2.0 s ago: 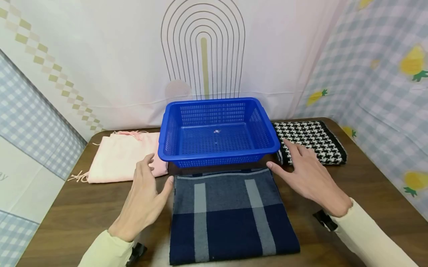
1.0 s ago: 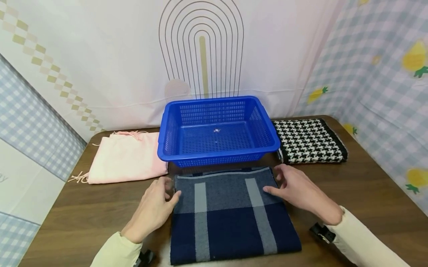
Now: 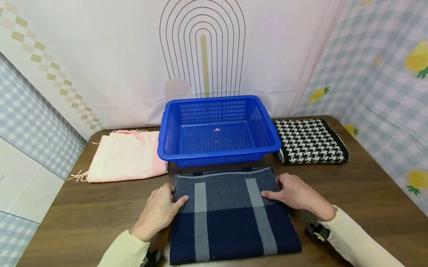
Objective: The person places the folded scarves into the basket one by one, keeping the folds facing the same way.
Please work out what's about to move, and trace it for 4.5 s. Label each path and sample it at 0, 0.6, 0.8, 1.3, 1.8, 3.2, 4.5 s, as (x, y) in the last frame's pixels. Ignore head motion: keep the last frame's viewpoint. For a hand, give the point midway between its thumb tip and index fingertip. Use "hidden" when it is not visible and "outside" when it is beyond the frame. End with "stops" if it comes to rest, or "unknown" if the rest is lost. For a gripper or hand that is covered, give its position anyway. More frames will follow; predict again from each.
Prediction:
right hand: (272, 191) (267, 194) (268, 194) (266, 193) (268, 189) (273, 186) (281, 176)

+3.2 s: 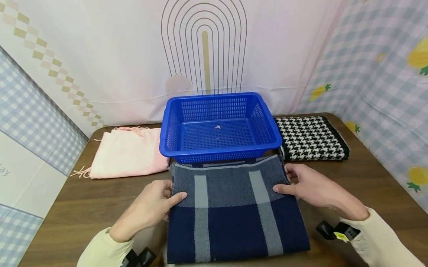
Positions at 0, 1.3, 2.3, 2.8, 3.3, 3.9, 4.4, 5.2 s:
navy and gray plaid scarf: (233, 207) (237, 200) (235, 181) (232, 169) (231, 164) (231, 156) (229, 149) (229, 140)
left hand: (184, 196) (184, 188) (178, 169) (175, 157) (173, 153) (175, 145) (176, 138) (178, 129)
right hand: (274, 183) (282, 173) (280, 155) (276, 145) (275, 139) (275, 126) (273, 123) (272, 114)

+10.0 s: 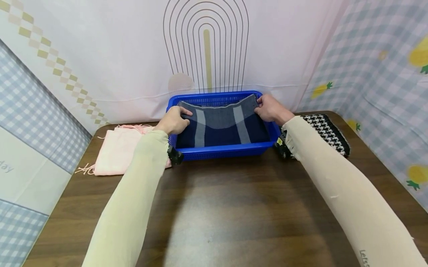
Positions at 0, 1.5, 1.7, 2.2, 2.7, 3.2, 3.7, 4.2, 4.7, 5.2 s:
left hand: (192, 118) (194, 125) (195, 127) (196, 125) (203, 129) (204, 133) (206, 125) (217, 122) (230, 123) (239, 124)
right hand: (256, 105) (256, 110) (256, 111) (255, 116) (246, 124) (243, 132) (251, 125) (263, 121) (274, 120) (283, 120)

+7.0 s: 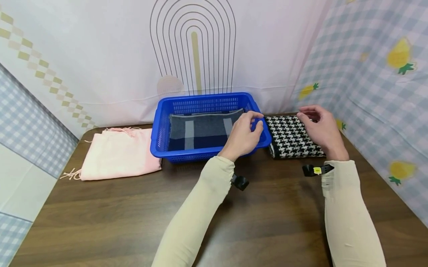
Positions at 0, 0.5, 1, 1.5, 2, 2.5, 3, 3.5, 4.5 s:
left hand: (264, 119) (270, 118) (275, 118) (281, 122) (291, 128) (301, 137) (299, 147) (292, 146) (284, 144)
right hand: (299, 111) (305, 109) (308, 110) (312, 111) (316, 112) (318, 115) (321, 118) (324, 126) (322, 138)

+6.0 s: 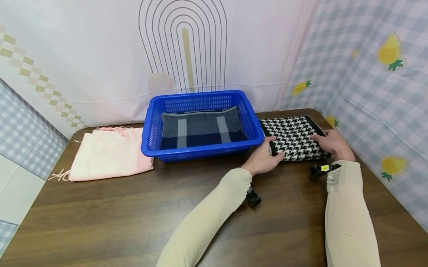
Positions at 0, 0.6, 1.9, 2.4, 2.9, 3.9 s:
black and white houndstooth scarf: (295, 138) (297, 137) (304, 130) (308, 127) (309, 122) (295, 113)
left hand: (282, 144) (280, 139) (288, 133) (293, 131) (294, 127) (278, 119)
right hand: (319, 131) (321, 129) (332, 121) (336, 117) unknown

